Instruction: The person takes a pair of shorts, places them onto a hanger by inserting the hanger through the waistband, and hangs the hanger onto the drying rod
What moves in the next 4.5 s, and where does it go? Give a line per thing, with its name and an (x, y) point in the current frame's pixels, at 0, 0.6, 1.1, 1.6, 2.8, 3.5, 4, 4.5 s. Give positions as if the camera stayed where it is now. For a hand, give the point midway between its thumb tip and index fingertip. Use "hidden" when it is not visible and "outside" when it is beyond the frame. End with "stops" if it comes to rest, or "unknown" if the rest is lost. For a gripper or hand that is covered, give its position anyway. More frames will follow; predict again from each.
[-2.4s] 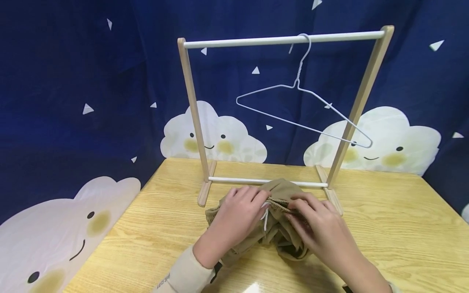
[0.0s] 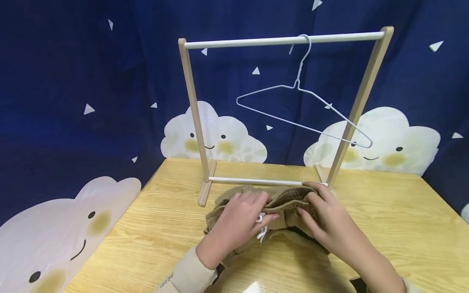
khaki shorts with white drawstring: (277, 218) (268, 219) (267, 209) (272, 207) (274, 208) (280, 210) stops
left hand: (274, 210) (254, 205) (258, 208) (268, 201) (275, 208) (282, 203) (278, 163) (290, 87)
right hand: (300, 207) (304, 204) (306, 206) (299, 210) (302, 206) (303, 215) (319, 213) (321, 213)

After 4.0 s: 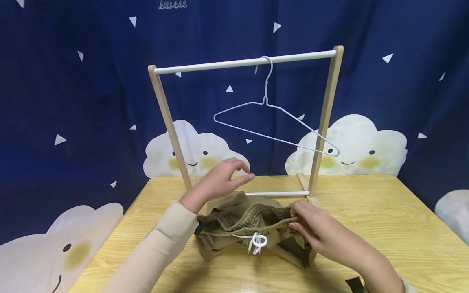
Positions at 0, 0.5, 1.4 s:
white wire hanger: (267, 109) (267, 109) (275, 94)
left hand: (253, 175) (259, 102) (277, 85)

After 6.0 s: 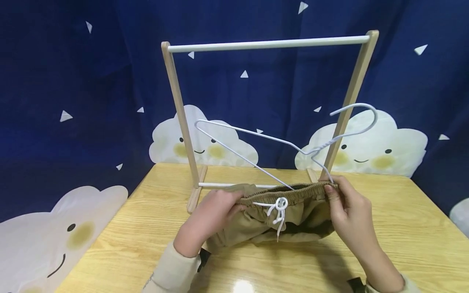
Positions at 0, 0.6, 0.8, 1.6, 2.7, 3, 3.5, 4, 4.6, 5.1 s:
khaki shorts with white drawstring: (271, 213) (272, 213) (270, 214) (266, 209) (266, 210) (265, 210) (262, 208) (261, 209) (266, 214) (266, 212)
white wire hanger: (300, 156) (310, 155) (307, 158) (298, 165) (294, 173) (295, 170) (296, 172) (297, 176) (292, 186) (294, 170)
left hand: (244, 208) (219, 212) (215, 208) (214, 184) (221, 179) (214, 178) (201, 172) (201, 177) (203, 184) (217, 164)
right hand: (326, 183) (332, 180) (331, 181) (328, 185) (326, 190) (330, 189) (330, 192) (331, 195) (332, 196) (331, 189)

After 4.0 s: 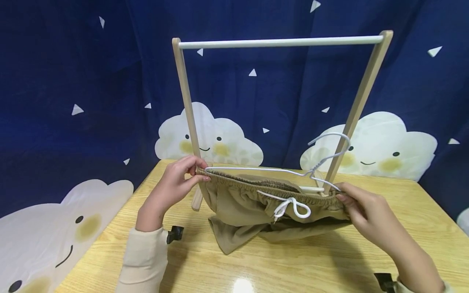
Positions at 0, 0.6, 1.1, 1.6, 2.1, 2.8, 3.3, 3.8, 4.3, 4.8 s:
khaki shorts with white drawstring: (268, 208) (273, 213) (273, 211) (272, 206) (272, 215) (272, 216) (280, 209) stops
white wire hanger: (305, 176) (300, 185) (303, 170) (307, 166) (296, 174) (288, 170) (281, 155) (279, 156) (281, 163) (279, 168)
left hand: (208, 175) (211, 182) (225, 162) (211, 155) (225, 168) (232, 179) (218, 167) (219, 166) (210, 167) (214, 177)
right hand: (339, 197) (340, 197) (340, 190) (344, 188) (334, 194) (338, 189) (357, 181) (352, 174) (359, 180) (370, 184)

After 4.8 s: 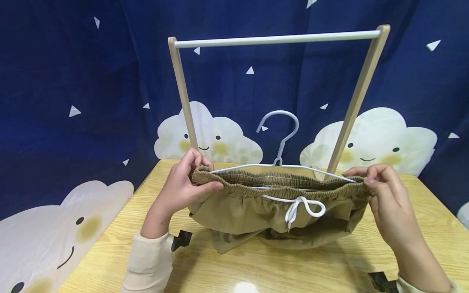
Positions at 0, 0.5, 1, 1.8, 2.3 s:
white wire hanger: (277, 166) (274, 163) (279, 157) (284, 153) (276, 148)
left hand: (211, 176) (217, 175) (217, 171) (221, 168) (218, 160)
right hand: (368, 181) (344, 182) (354, 180) (352, 178) (358, 176)

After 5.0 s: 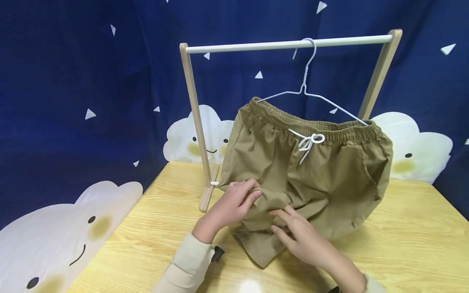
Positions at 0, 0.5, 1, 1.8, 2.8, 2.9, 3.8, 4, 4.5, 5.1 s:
left hand: (263, 196) (271, 196) (243, 173) (207, 171) (210, 180) (221, 184) (275, 222) (268, 203) (243, 179) (283, 218)
right hand: (271, 222) (282, 212) (285, 236) (281, 245) (282, 281) (283, 284) (296, 220) (298, 219) (317, 209) (297, 218)

